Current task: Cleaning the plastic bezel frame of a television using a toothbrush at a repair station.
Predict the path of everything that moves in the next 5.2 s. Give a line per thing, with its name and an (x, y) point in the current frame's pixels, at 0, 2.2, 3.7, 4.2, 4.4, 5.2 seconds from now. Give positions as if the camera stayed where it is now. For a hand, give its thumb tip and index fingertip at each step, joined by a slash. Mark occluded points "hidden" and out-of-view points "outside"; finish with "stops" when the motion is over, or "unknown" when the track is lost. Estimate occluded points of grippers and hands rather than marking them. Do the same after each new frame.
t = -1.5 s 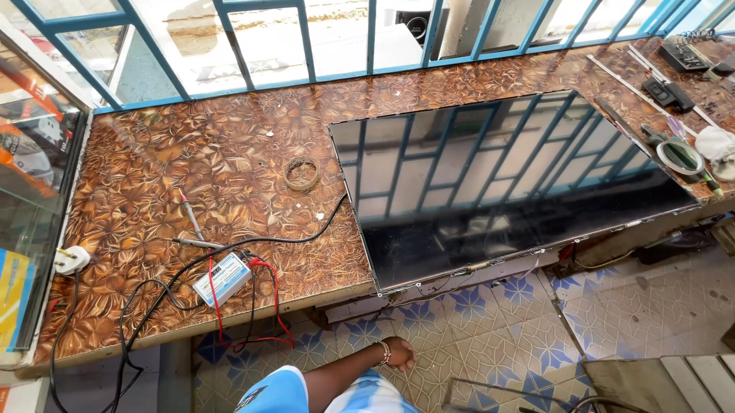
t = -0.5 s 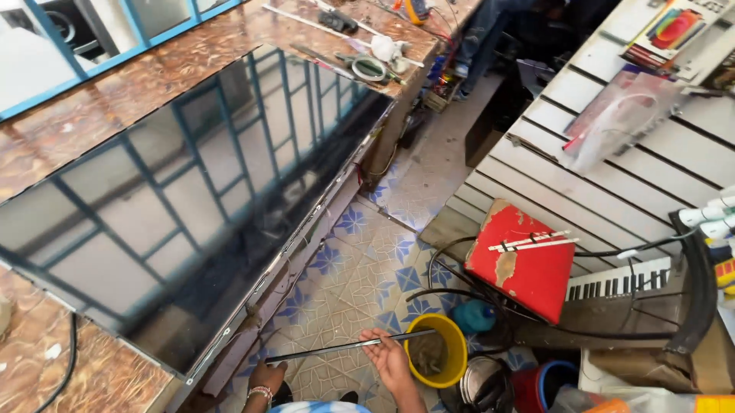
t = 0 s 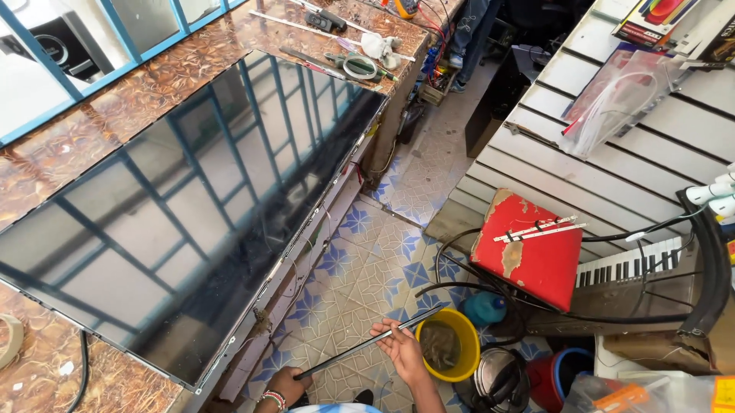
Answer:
black plastic TV bezel frame: (370, 342) (350, 324) (348, 340) (345, 327) (338, 320) (354, 270)
left hand: (317, 372)/(299, 380) (324, 356)/(323, 374) (315, 372)/(317, 365) (306, 359)/(307, 353) (303, 355)/(303, 349) (331, 299)/(334, 298)
right hand: (393, 324)/(384, 321) outside outside (399, 395)/(392, 396) (397, 382)/(389, 382) (447, 307)/(440, 312)

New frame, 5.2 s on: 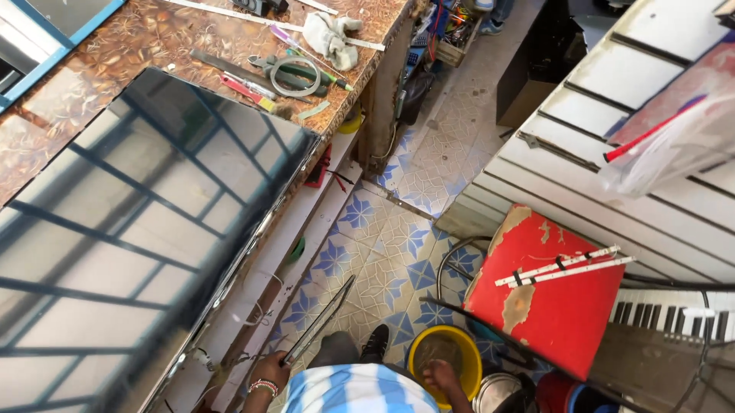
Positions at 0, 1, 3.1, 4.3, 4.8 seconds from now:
black plastic TV bezel frame: (319, 321) (333, 261) (361, 229) (395, 256) (408, 277)
light green toothbrush: (322, 69) (322, 69) (418, 193) (473, 181) (516, 273)
left hand: (287, 364)/(293, 359) (319, 286)/(325, 288) (326, 261)/(325, 269) unknown
right hand: (432, 359)/(425, 361) (375, 96)/(368, 99) (399, 200)/(400, 195) (455, 184)/(432, 179) (456, 264)/(433, 251)

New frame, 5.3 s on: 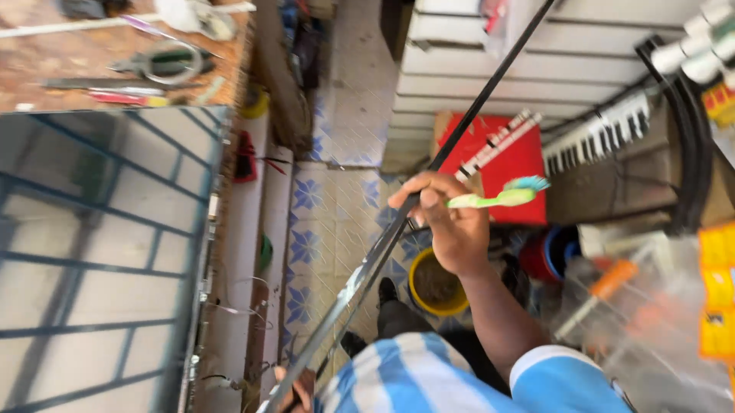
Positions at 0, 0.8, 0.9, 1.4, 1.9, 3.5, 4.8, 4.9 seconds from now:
black plastic TV bezel frame: (396, 229) (466, 188) (468, 182) (424, 182) (417, 187) (379, 182) (437, 190) (435, 188)
light green toothbrush: (488, 200) (468, 111) (458, 109) (371, 170) (334, 202) (378, 251) (353, 205) (346, 200)
right hand: (424, 194)/(405, 190) (462, 128)/(454, 122) (458, 131)/(452, 118) (379, 185)/(372, 187) (342, 212)/(338, 202) (359, 278)/(360, 250) (363, 220)/(349, 222) (360, 213)/(351, 238)

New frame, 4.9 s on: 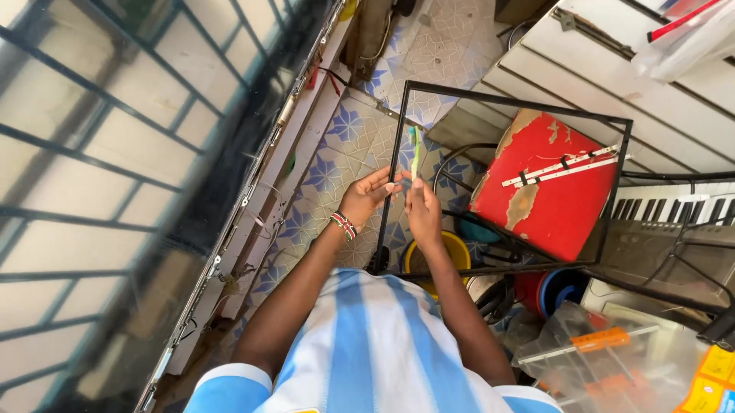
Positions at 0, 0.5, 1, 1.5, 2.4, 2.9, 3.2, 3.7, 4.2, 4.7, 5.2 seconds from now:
black plastic TV bezel frame: (505, 186) (506, 182) (508, 180) (501, 179) (495, 178) (494, 172) (497, 174) (507, 177) (506, 181) (509, 181) (502, 180)
light green toothbrush: (415, 158) (404, 154) (398, 206) (394, 242) (394, 234) (395, 234) (423, 241) (462, 270) (467, 271) (524, 271) (493, 258)
left hand: (393, 185)/(393, 165) (393, 187)/(394, 166) (387, 185)/(393, 164) (382, 191)/(391, 178) (376, 205)/(384, 194) (374, 186)/(381, 176) (375, 183)/(381, 172) (379, 184)/(385, 171) (378, 182)/(389, 182) (378, 180)/(391, 180) (398, 220)/(401, 208)
right hand: (422, 178)/(401, 198) (412, 182)/(410, 169) (404, 229)/(399, 219) (403, 257)/(394, 254) (406, 234)/(399, 229) (414, 231)/(405, 226) (441, 240)/(436, 235) (478, 277)/(481, 284) (482, 277)/(484, 285) (538, 283)/(538, 296) (470, 249)/(457, 253)

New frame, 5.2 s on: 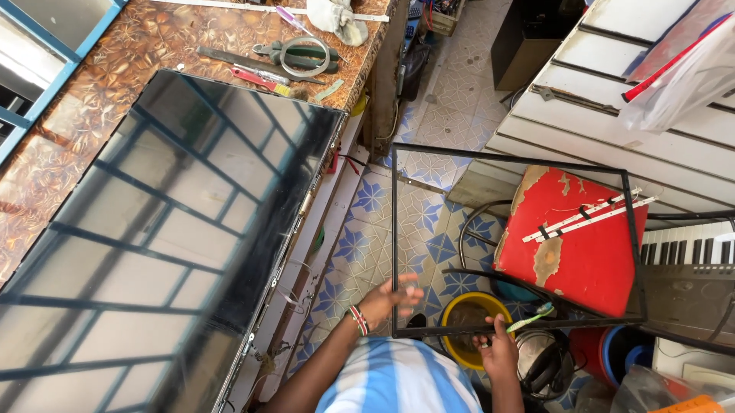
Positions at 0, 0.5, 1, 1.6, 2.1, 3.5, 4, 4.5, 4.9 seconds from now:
black plastic TV bezel frame: (514, 241) (513, 249) (492, 245) (491, 245) (495, 241) (510, 255) (539, 260) (607, 264) (626, 293)
light green toothbrush: (525, 321) (533, 329) (567, 345) (506, 349) (525, 350) (536, 329) (545, 331) (583, 375) (599, 398)
left hand: (416, 289)/(419, 277) (411, 340)/(426, 323) (406, 344)/(411, 331) (405, 341)/(404, 332) (408, 344)/(404, 335) (368, 283)/(375, 280) (372, 286)/(371, 274) (384, 294)/(388, 275) (397, 290)/(402, 274)
right hand: (499, 313)/(486, 318) (507, 320)/(494, 325) (575, 363)/(570, 362) (524, 377)/(517, 362) (537, 386)/(538, 377) (511, 315)/(502, 312) (520, 319)/(509, 317) (560, 356)/(548, 349) (578, 376)/(559, 375)

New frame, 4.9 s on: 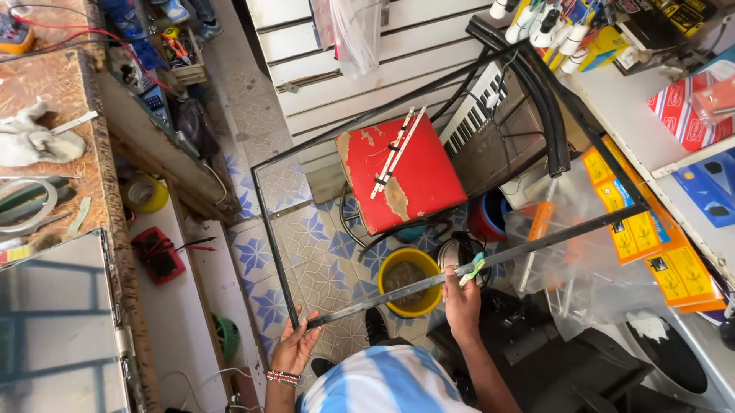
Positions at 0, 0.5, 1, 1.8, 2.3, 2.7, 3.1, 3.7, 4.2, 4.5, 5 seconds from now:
black plastic TV bezel frame: (436, 189) (442, 197) (434, 186) (372, 193) (327, 225) (323, 228) (326, 229) (328, 227) (329, 223) stops
light green toothbrush: (470, 273) (475, 283) (471, 267) (414, 261) (399, 256) (419, 249) (407, 267) (407, 277) (383, 313) (386, 313) (385, 276)
left hand: (304, 323)/(301, 306) (307, 325)/(303, 310) (311, 308)/(309, 292) (280, 342)/(274, 326) (278, 361)/(269, 350) (281, 364)/(273, 354) (279, 363)/(272, 355) (289, 355)/(283, 355) (293, 354)/(285, 357) stops
right hand: (449, 271)/(441, 280) (457, 280)/(445, 285) (451, 264)/(449, 278) (400, 266)/(400, 275) (396, 269)/(398, 274) (421, 265)/(418, 267) (416, 282)/(413, 284) (412, 291)/(407, 288) (397, 320)/(389, 313) (398, 323)/(394, 321) (394, 291)/(389, 292)

